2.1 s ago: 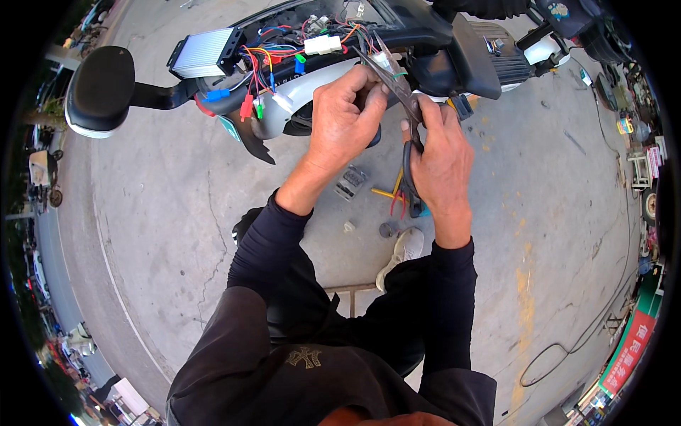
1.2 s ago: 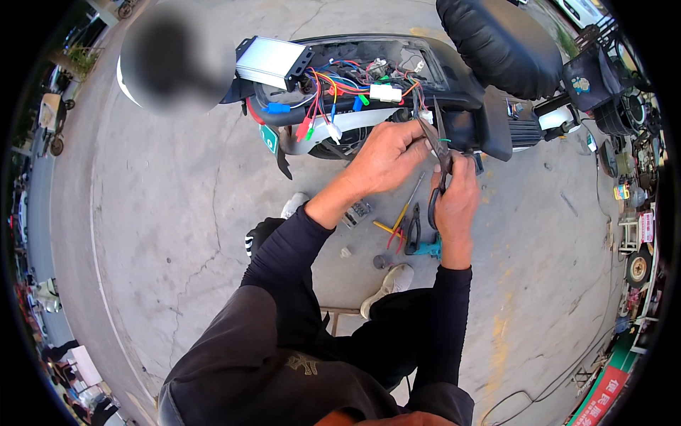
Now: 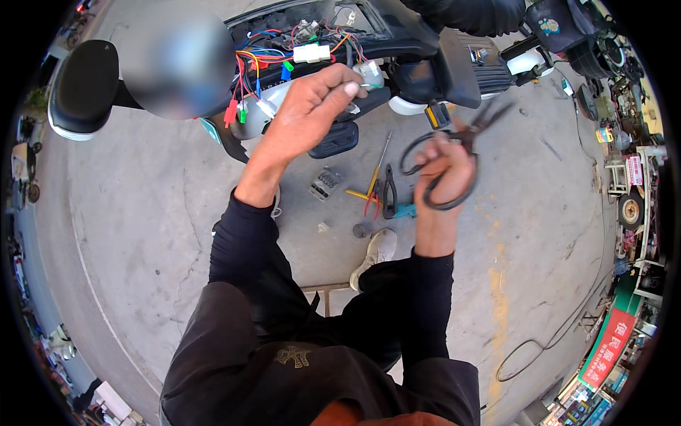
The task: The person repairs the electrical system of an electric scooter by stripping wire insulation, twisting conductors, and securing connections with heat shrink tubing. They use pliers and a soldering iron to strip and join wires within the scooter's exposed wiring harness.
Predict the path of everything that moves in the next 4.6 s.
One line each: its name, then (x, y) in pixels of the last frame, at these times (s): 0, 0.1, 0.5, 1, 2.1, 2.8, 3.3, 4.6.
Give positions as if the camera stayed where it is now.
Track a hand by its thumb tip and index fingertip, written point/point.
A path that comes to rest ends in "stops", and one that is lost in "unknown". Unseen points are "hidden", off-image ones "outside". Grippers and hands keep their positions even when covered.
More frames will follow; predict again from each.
large black scissors: (464, 138) (523, 170) (426, 112) (402, 122) (528, 175) (378, 110) (406, 119) (413, 126)
cable with green, yellow and blue wires: (360, 84) (356, 78) (366, 77) (369, 85) (355, 79) (347, 82) (362, 96) (374, 96)
left hand: (356, 88)/(362, 93) (348, 84)/(356, 88) (365, 84)/(368, 89) (368, 93)/(365, 89) (355, 82)/(366, 86) (314, 63)/(335, 63) (341, 84)/(352, 90) (367, 113)/(380, 101)
right hand: (438, 148)/(453, 121) (495, 149)/(510, 138) (389, 114)/(407, 97) (386, 124)/(403, 104) (516, 151)/(515, 143) (342, 115)/(359, 99) (374, 114)/(391, 101) (396, 108)/(414, 89)

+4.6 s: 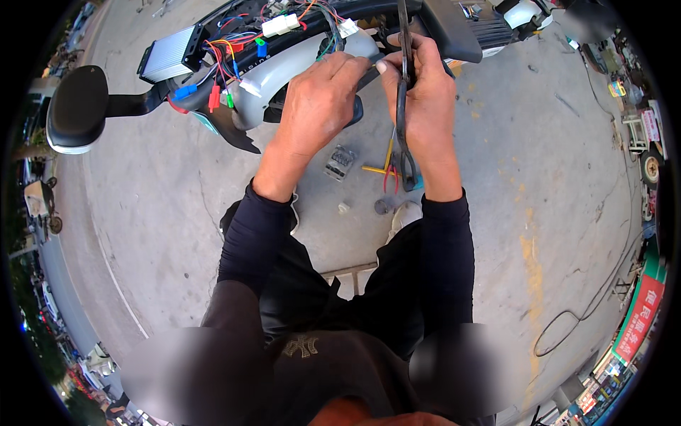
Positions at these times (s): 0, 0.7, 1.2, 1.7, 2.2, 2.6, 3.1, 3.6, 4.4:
large black scissors: (404, 80) (386, 83) (392, 98) (388, 74) (385, 80) (389, 93) (504, 103) (380, 77) (421, 71)
cable with green, yellow and blue wires: (356, 58) (355, 49) (366, 52) (348, 48) (347, 44) (363, 49) (343, 45) (337, 62) (363, 51)
left hand: (355, 77)/(365, 61) (355, 62)/(353, 60) (359, 64)/(360, 52) (346, 57)/(345, 52) (345, 53)/(352, 50) (357, 51)/(365, 59) (335, 48)/(347, 53) (312, 40)/(329, 44) (359, 96)/(381, 70)
right hand: (382, 64)/(397, 42) (387, 102)/(396, 77) (381, 108)/(391, 100) (390, 90)/(395, 63) (383, 109)/(389, 68) (367, 125)/(372, 84) (481, 84)/(491, 76) (347, 82)/(374, 63) (381, 78)/(403, 58)

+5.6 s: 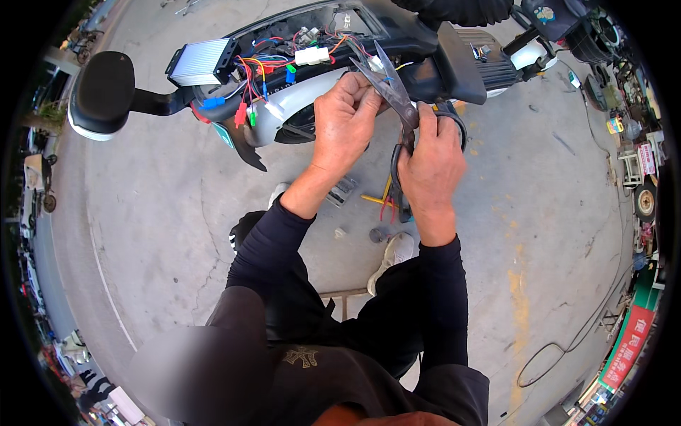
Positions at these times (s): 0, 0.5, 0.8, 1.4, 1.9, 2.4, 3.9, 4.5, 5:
large black scissors: (408, 114) (402, 119) (405, 120) (404, 131) (468, 144) (398, 128) (402, 144) (413, 147) (442, 196)
cable with green, yellow and blue wires: (375, 83) (383, 83) (382, 82) (384, 84) (376, 90) (362, 83) (374, 96) (393, 90) (382, 94)
left hand: (379, 87)/(383, 85) (384, 92)/(381, 87) (384, 92)/(380, 88) (383, 89)/(389, 93) (375, 91)/(372, 93) (372, 93)/(373, 92) (376, 106)/(372, 102) (389, 98)/(391, 96) (380, 97)/(382, 95)
right hand: (409, 139)/(421, 107) (402, 141)/(413, 118) (402, 138)/(413, 115) (397, 150)/(404, 116) (454, 145)/(464, 129) (402, 144)/(411, 118) (402, 166)/(415, 137) (401, 165)/(413, 138) (435, 196)/(441, 192)

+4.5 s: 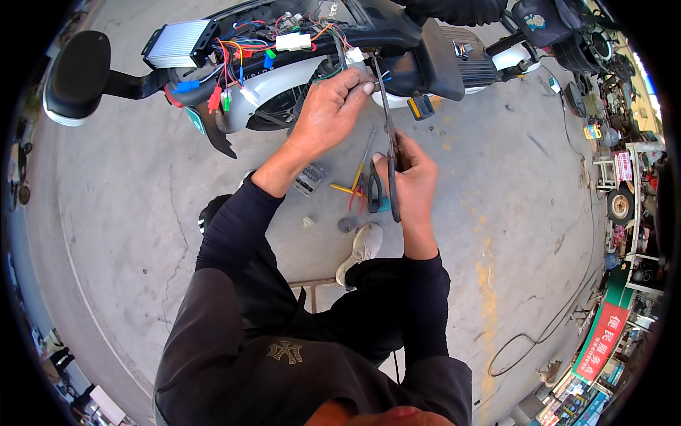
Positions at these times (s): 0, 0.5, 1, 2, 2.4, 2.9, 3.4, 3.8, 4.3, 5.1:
large black scissors: (390, 138) (417, 188) (330, 239) stops
cable with green, yellow and blue wires: (372, 81) (362, 83) (347, 80) (366, 86) (367, 90) (367, 89) (366, 85) (361, 90) (364, 91) (358, 91)
left hand: (369, 88)/(371, 86) (360, 87)/(361, 85) (350, 98)/(355, 84) (355, 95)/(360, 83) (357, 101)/(361, 89) (359, 97)/(363, 88) (357, 92)/(360, 85) (355, 93)/(358, 83) (359, 93)/(360, 85) (351, 95)/(347, 84)
right hand: (375, 156)/(389, 129) (407, 187)/(413, 183) (362, 167)/(374, 150) (378, 98)/(380, 87) (383, 102)/(382, 87) (384, 95)/(387, 88) (391, 78)/(373, 79) (377, 85)/(365, 78) (373, 82)/(369, 80) (383, 107)/(387, 94)

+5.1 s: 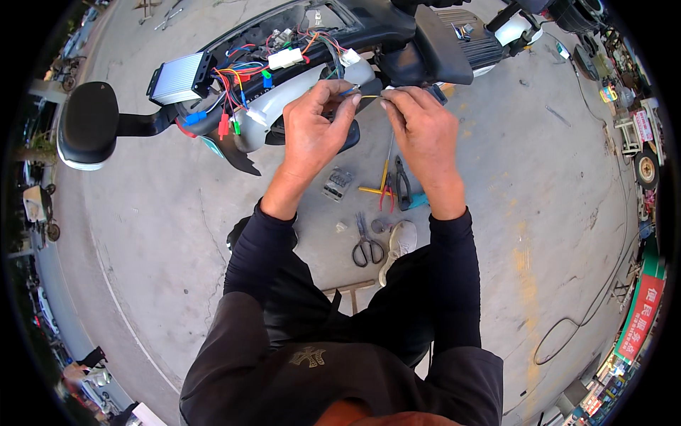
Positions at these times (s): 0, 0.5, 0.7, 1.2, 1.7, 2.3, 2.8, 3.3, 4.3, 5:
cable with green, yellow and blue wires: (360, 94) (364, 92) (366, 90) (354, 81) (344, 86) (346, 94) (350, 84) (354, 85) (372, 79) (361, 80)
left hand: (354, 98)/(348, 88) (360, 100)/(360, 88) (361, 99)/(361, 90) (356, 92)/(358, 85) (357, 94)/(358, 89) (363, 97)/(364, 87) (329, 97)/(319, 84) (350, 99)/(353, 85) (372, 101)/(379, 84) (370, 96)/(375, 82)
right hand: (388, 105)/(389, 91) (388, 101)/(391, 95) (383, 95)/(390, 93) (388, 76)/(366, 75) (376, 81)/(361, 79) (383, 79)/(371, 77) (396, 79)/(384, 75) (364, 109)/(375, 88) (403, 96)/(403, 86) (398, 86)/(386, 79)

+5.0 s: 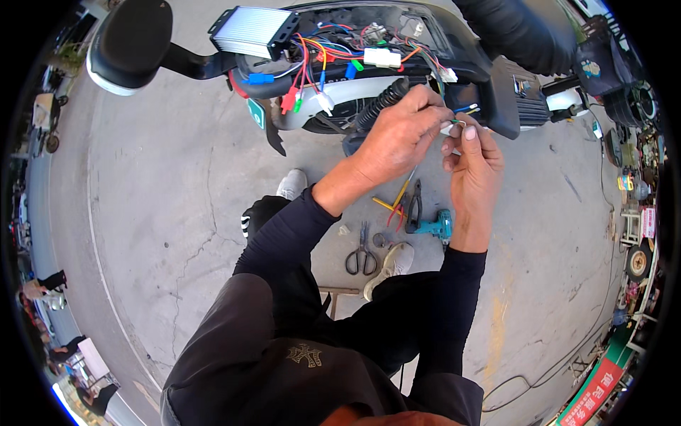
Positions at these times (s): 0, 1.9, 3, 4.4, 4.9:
cable with green, yellow and blue wires: (452, 114) (425, 107) stops
silver controller box: (253, 31) (253, 31) (253, 31) (282, 16) (276, 9)
wire bundle with colored connectors: (305, 72) (305, 72) (338, 52) (320, 85) (301, 77)
small metal-frame stool: (334, 297) (337, 275) (331, 279) stops
left hand: (438, 125)/(449, 114) (343, 295)/(334, 295) (340, 73)/(334, 54) (296, 93)/(314, 78) (297, 65)/(315, 42)
right hand: (469, 127)/(458, 114) (356, 203)/(354, 181) (369, 60)/(365, 61) (382, 76)/(371, 75) (366, 79)/(363, 78)

